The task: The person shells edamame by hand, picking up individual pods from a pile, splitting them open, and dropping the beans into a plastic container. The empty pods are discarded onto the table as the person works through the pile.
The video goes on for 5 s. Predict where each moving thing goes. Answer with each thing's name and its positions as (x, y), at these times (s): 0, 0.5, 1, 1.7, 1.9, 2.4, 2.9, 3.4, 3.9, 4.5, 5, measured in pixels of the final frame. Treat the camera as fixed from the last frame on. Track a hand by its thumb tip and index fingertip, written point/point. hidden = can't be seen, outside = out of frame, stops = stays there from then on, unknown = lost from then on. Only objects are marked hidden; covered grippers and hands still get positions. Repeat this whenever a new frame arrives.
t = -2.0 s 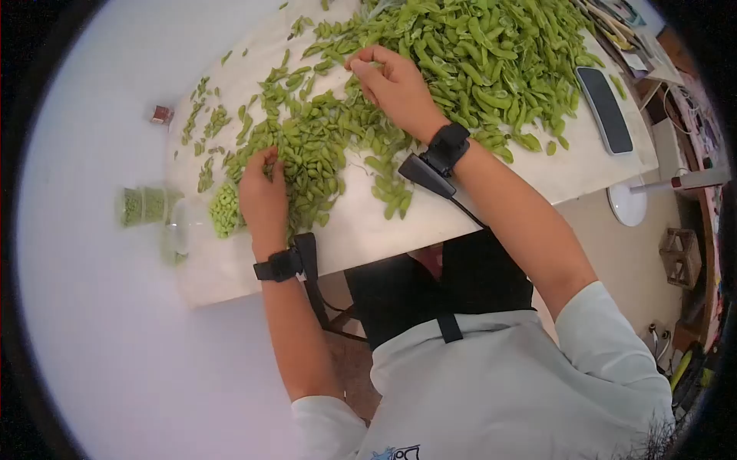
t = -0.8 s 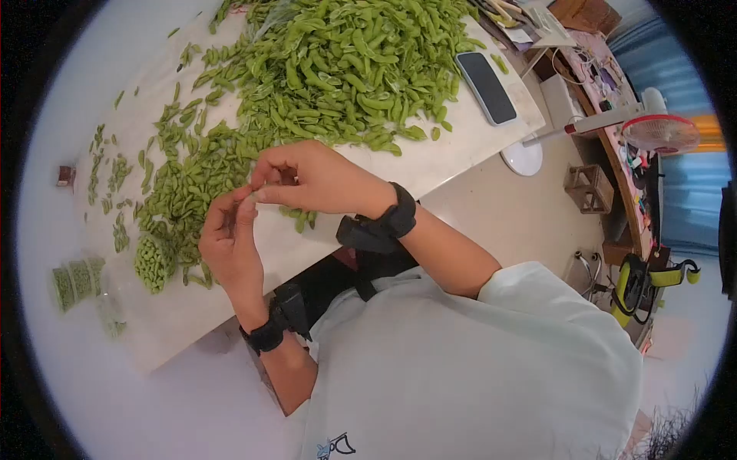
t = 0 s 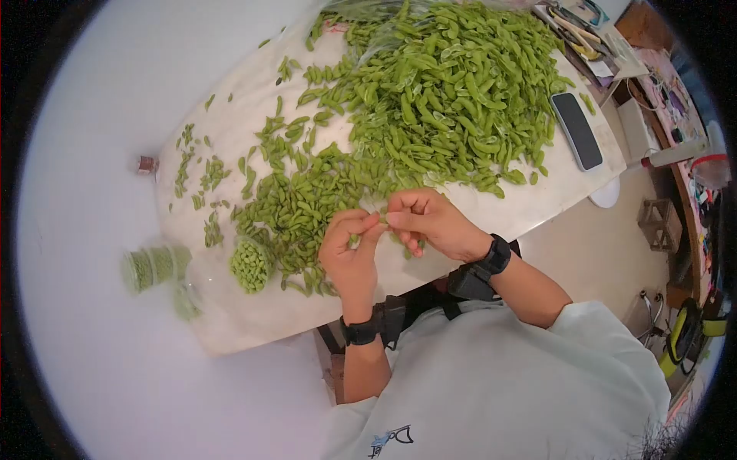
green edamame pod: (382, 217) (393, 210) (415, 183) (418, 202) (411, 207) (415, 211) (412, 216) (402, 219) (408, 215) (398, 218) (395, 225)
left hand: (382, 224)/(373, 221) (396, 222)/(389, 219) (401, 239)/(401, 230) (415, 210)/(413, 196) (413, 215)/(408, 200) (413, 222)/(408, 207) (411, 225)/(407, 211) (402, 229)/(400, 212) (405, 223)/(406, 212) (403, 228)/(400, 222) (399, 234)/(398, 229)
right hand: (389, 218)/(399, 230) (403, 207)/(403, 222) (426, 181)/(416, 196) (430, 192)/(424, 217) (423, 200)/(421, 224) (426, 201)/(417, 225) (420, 209)/(422, 232) (411, 214)/(412, 235) (420, 205)/(418, 232) (409, 213)/(417, 244) (406, 218)/(418, 250)

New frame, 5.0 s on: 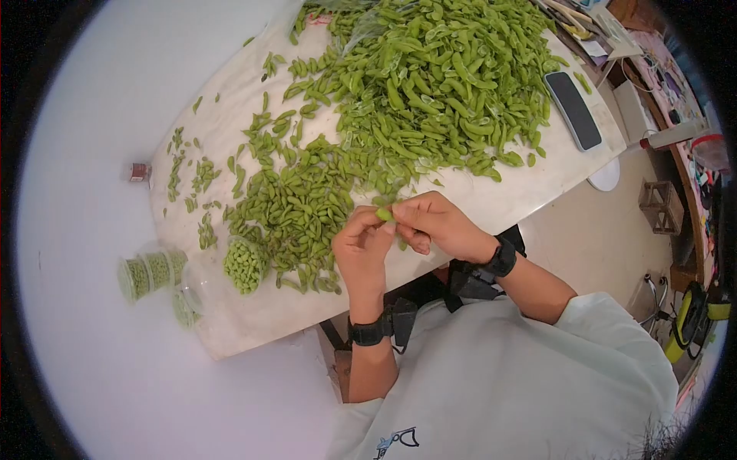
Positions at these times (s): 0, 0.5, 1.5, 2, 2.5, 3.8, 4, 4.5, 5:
green edamame pod: (385, 214) (386, 211) (384, 214) (391, 217) (406, 220) (407, 221) (409, 222) (396, 223) (429, 107)
left hand: (390, 224)/(388, 219) (391, 215)/(391, 203) (382, 217)/(385, 225) (391, 216)/(388, 212) (404, 229)/(402, 218) (403, 219)/(395, 207) (404, 223)/(398, 211) (391, 226)/(383, 217) (236, 286)/(237, 289)
right hand: (396, 206)/(411, 240) (397, 201)/(412, 232) (393, 217)/(402, 235) (403, 211)/(414, 233) (415, 224)/(408, 236) (407, 207)/(414, 228) (409, 203)/(408, 230) (400, 208)/(407, 237) (440, 126)/(415, 128)

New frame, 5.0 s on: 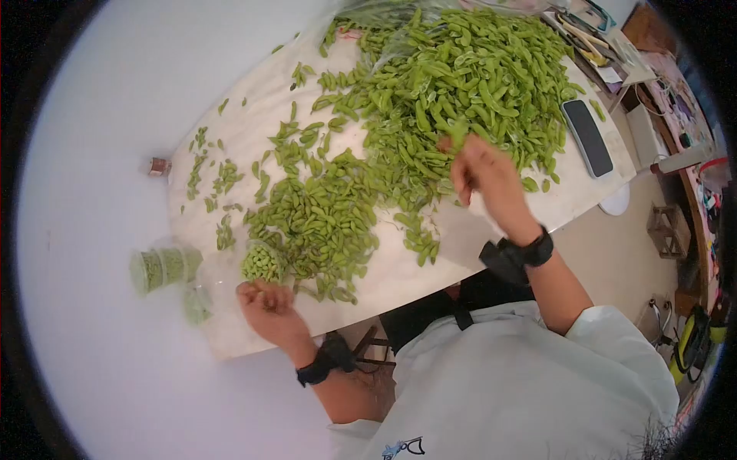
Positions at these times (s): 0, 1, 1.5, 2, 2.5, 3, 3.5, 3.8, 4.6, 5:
green edamame pod: hidden hidden hidden hidden hidden (423, 207) (417, 225) (421, 237) (421, 260) (421, 257)
left hand: (258, 289)/(258, 292) (319, 222)/(320, 206) (319, 221)/(311, 201) (317, 220)/(314, 205) (339, 207)/(337, 204) (425, 221)/(425, 204) (408, 221)/(406, 217) (405, 224)/(414, 222) (421, 243)/(423, 240) (422, 224)/(420, 222)
right hand: (467, 152)/(444, 152) (447, 185)/(433, 185) (439, 172)/(433, 178) (437, 172)/(431, 177) (428, 183)/(418, 185) (427, 205)/(422, 219) (423, 228)/(437, 243) (430, 241)/(440, 246) (426, 274)/(445, 277) (428, 268)/(448, 267)

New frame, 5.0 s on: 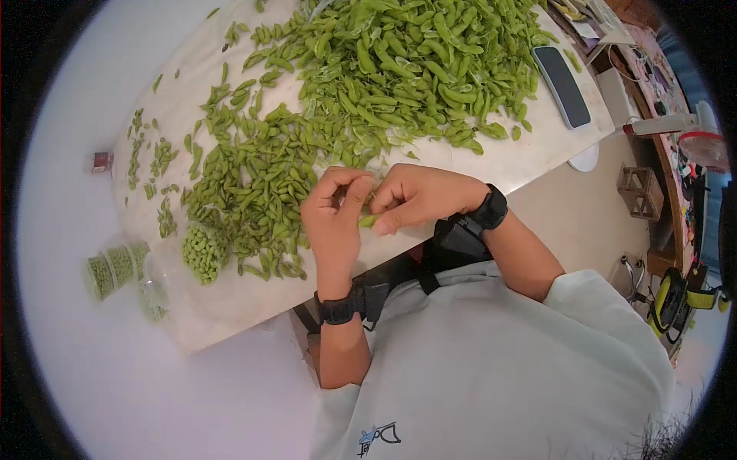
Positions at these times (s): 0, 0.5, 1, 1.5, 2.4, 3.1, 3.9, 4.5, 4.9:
green edamame pod: (368, 221) (377, 233) (380, 198) (382, 162) (370, 196) (364, 198) (371, 184) (367, 195) (371, 186)
left hand: (367, 180)/(365, 178) (391, 193)/(391, 186) (401, 196)/(396, 187) (346, 163)/(339, 150) (364, 202)/(364, 180) (358, 203)/(360, 185) (357, 195)/(361, 177) (343, 201)/(344, 190) (179, 258)/(171, 252)
right hand: (378, 234)/(404, 230) (388, 245)/(399, 234) (379, 192)/(392, 185) (387, 177)/(408, 170) (380, 211)/(391, 197) (374, 211)/(391, 198) (378, 182)/(385, 195) (377, 192)/(385, 209) (379, 175)/(398, 197)

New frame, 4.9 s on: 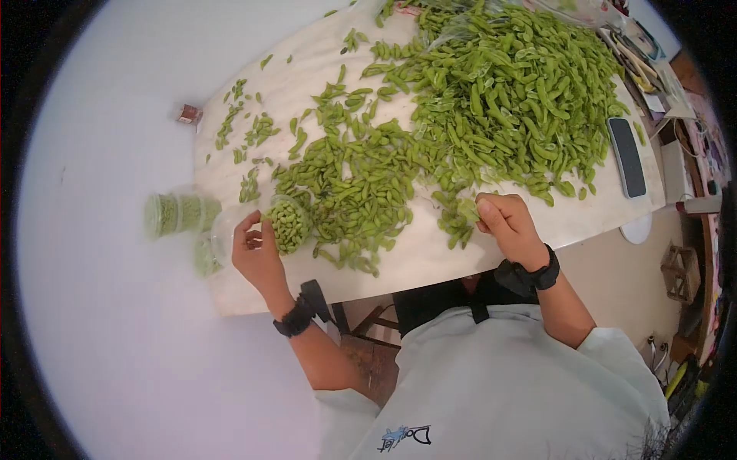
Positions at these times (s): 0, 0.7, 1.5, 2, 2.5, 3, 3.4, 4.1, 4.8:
green edamame pod: (469, 210) (475, 208) (473, 163) hidden hidden hidden hidden hidden hidden
green edamame pod: hidden hidden hidden hidden hidden hidden (395, 179) (442, 205) (457, 195)
left hand: (268, 223)/(260, 215) (473, 215)/(466, 201) (279, 229)/(271, 214) (333, 188)/(331, 172) (347, 203)/(343, 187) (352, 198)/(345, 185) (396, 188)/(395, 172) (432, 209)/(433, 192) (453, 202)/(443, 198)
right hand: (478, 203)/(486, 225) (479, 200)/(474, 213) (489, 165)/(480, 174) (506, 166)/(492, 167) (512, 158)/(500, 165) (517, 157)/(506, 162) (457, 187)/(446, 191) (458, 210)/(474, 218) (463, 194)/(475, 204)

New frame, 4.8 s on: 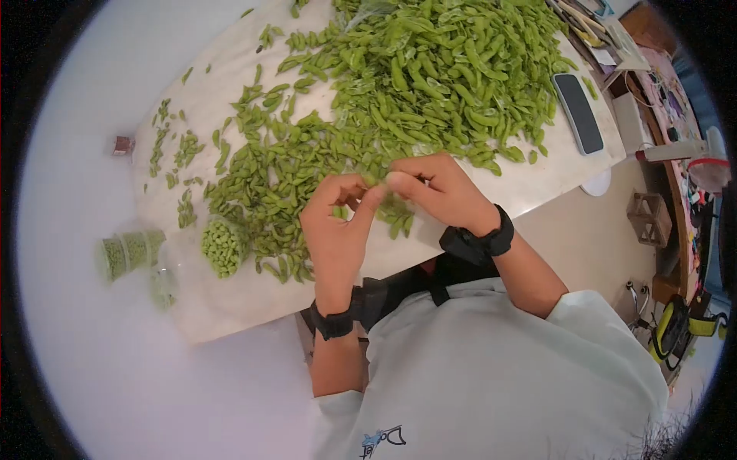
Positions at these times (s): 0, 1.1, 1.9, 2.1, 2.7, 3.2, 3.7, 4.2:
green edamame pod: (385, 184) (378, 187) (407, 143) (395, 172) (389, 183) (384, 189) (377, 198) (379, 200)
left hand: (381, 192)/(369, 190) (368, 196)/(357, 194) (373, 185)/(365, 181) (379, 175)/(379, 161) (374, 188)/(378, 173) (385, 197)/(379, 180) (380, 204)/(371, 197) (380, 208)/(372, 199)
right hand: (391, 181)/(408, 190) (393, 191)/(400, 210) (424, 142)/(418, 175) (408, 165)/(415, 198) (407, 174)/(409, 205) (398, 183)/(405, 212) (394, 205)/(405, 202) (392, 212)/(407, 209)

